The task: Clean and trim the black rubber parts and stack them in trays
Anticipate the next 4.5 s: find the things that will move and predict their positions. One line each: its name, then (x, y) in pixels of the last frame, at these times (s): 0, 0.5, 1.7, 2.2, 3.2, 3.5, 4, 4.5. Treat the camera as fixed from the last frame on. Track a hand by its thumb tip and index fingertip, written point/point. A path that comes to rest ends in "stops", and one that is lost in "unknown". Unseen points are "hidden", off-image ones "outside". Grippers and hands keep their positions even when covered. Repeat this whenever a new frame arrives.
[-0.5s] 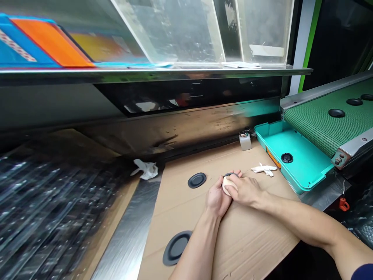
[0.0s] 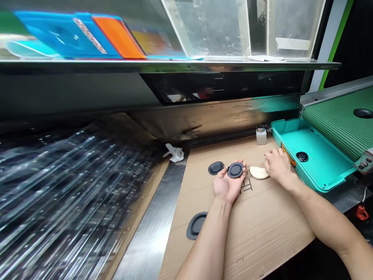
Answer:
black round rubber part: (235, 170) (238, 171) (251, 180) (251, 180) (246, 178) (247, 176) (244, 175) (236, 173)
small white cloth: (275, 165) (269, 164) hidden hidden (246, 168) (246, 168) (248, 177) hidden
left hand: (228, 168)/(235, 159) (231, 165)/(246, 163) (245, 163)/(255, 179) (244, 163)/(256, 176) (238, 165)/(253, 169) (231, 163)/(253, 170) (235, 166)/(248, 169) (226, 166)/(244, 163)
right hand: (266, 162)/(267, 162) (264, 165)/(268, 166) (253, 172)/(253, 176) (255, 171)/(255, 174) (246, 172)/(245, 174) (245, 174)/(243, 177) (248, 177)/(248, 179) (259, 171)/(261, 167)

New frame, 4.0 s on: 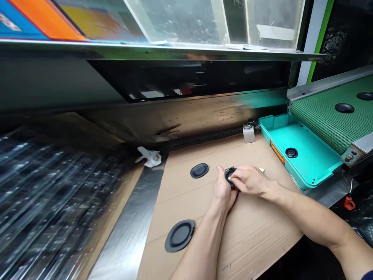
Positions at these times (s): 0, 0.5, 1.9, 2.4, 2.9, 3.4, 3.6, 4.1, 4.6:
black round rubber part: (230, 175) (221, 174) (228, 169) (229, 170) (229, 169) (232, 172) (230, 173) (213, 165) (226, 169)
cream sponge pad: (261, 170) (246, 169) (244, 164) (242, 159) (236, 160) (233, 163) (231, 168) (241, 180) (241, 180)
small white cloth: (231, 178) hidden (269, 167) (269, 167) (269, 167) (269, 167) (269, 167) (251, 164) (234, 161)
left hand: (220, 166)/(234, 169) (209, 167)/(229, 163) (242, 171)/(217, 154) (245, 173)/(213, 152) (240, 173)/(214, 151) (245, 175)/(216, 151) (245, 174)/(216, 152) (228, 167)/(193, 154) (217, 163)/(229, 159)
right hand: (234, 177)/(235, 179) (246, 169)/(248, 166) (243, 172)/(243, 166) (244, 168)/(240, 161) (238, 170)/(231, 167) (235, 171)/(229, 171) (236, 172)/(231, 171) (246, 161)/(248, 158) (240, 162)/(236, 161)

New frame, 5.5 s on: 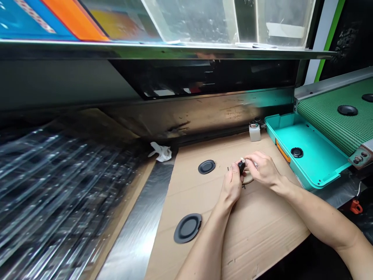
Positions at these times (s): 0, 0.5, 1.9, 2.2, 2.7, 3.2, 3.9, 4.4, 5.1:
black round rubber part: (241, 166) (242, 169) (240, 167) (236, 168) (232, 168) (237, 166) (222, 167) (221, 167) (235, 167)
cream sponge pad: (248, 179) (248, 179) (248, 179) (248, 179) (248, 179) (233, 171) (243, 167) (243, 168) hidden
small white cloth: (242, 160) (239, 163) (243, 166) (239, 170) (258, 164) (273, 160) stops
left hand: (235, 163)/(248, 168) (239, 162)/(250, 168) (234, 165)/(244, 159) (230, 166)/(241, 159) (221, 165)/(233, 158) (228, 164)/(236, 157) (213, 165)/(228, 157) (210, 165)/(229, 156) (247, 169)/(227, 154)
right hand: (246, 161)/(241, 161) (244, 167)/(238, 166) (243, 171)/(243, 173) (240, 172)/(241, 173) (252, 167)/(251, 163) (236, 176)/(234, 169) (243, 176)/(243, 170) (243, 176)/(243, 170) (248, 175)/(246, 173)

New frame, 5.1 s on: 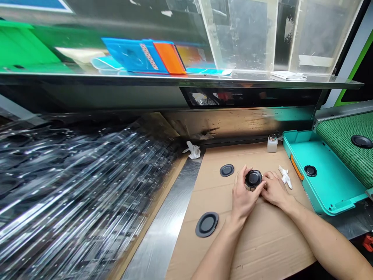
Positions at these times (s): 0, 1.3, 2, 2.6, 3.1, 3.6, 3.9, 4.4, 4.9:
black round rubber part: (253, 179) (244, 181) (252, 183) (199, 226) (213, 184) (202, 222) (178, 246) (186, 251) (187, 244)
left hand: (263, 182)/(248, 165) (247, 180)/(240, 175) (256, 185)/(252, 172) (201, 235)/(207, 205) (217, 187)/(217, 170) (199, 231)/(208, 201) (155, 254)/(186, 222) (161, 257)/(192, 220) (166, 249)/(193, 215)
right hand: (261, 186)/(259, 183) (262, 182)/(262, 177) stops

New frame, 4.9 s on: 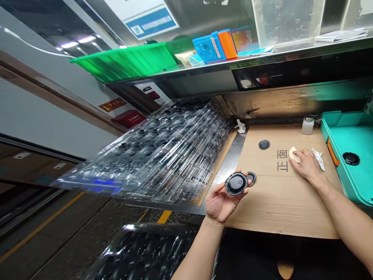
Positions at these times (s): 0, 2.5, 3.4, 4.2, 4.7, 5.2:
black round rubber part: (236, 184) hidden (246, 180) stops
black round rubber part: hidden (319, 145) (283, 155) (287, 153) (282, 156) (285, 156)
cream sponge pad: (294, 155) hidden (291, 151) (283, 156) (287, 154) (298, 150)
left hand: (226, 181)/(240, 169) (320, 139)/(321, 139) (282, 146)/(290, 147) stops
right hand: (292, 158)/(294, 155) (288, 163)/(289, 158) (287, 159)/(288, 148) (284, 160)/(283, 151) (285, 160)/(284, 153) (294, 157)/(299, 144)

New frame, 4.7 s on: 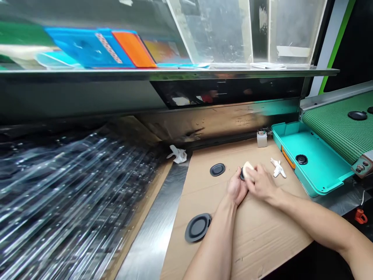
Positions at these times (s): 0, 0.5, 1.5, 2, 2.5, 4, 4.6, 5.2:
cream sponge pad: (248, 170) (259, 162) (245, 173) (246, 175) (263, 172) stops
small white cloth: (278, 167) (278, 167) (278, 167) (278, 167) hidden hidden (259, 169) (250, 182)
left hand: (241, 165)/(250, 163) (240, 165)/(250, 162) (240, 165)/(250, 162) (241, 166)/(252, 162) (228, 166)/(240, 161) (248, 166)/(254, 167) (243, 167)/(250, 164) (233, 168)/(242, 158)
right hand: (247, 177)/(244, 169) (257, 170)/(259, 156) (248, 169)/(248, 162) (248, 169)/(249, 165) (267, 159)/(268, 157) (251, 168)/(252, 170) (258, 168)/(257, 169) (246, 180)/(246, 181)

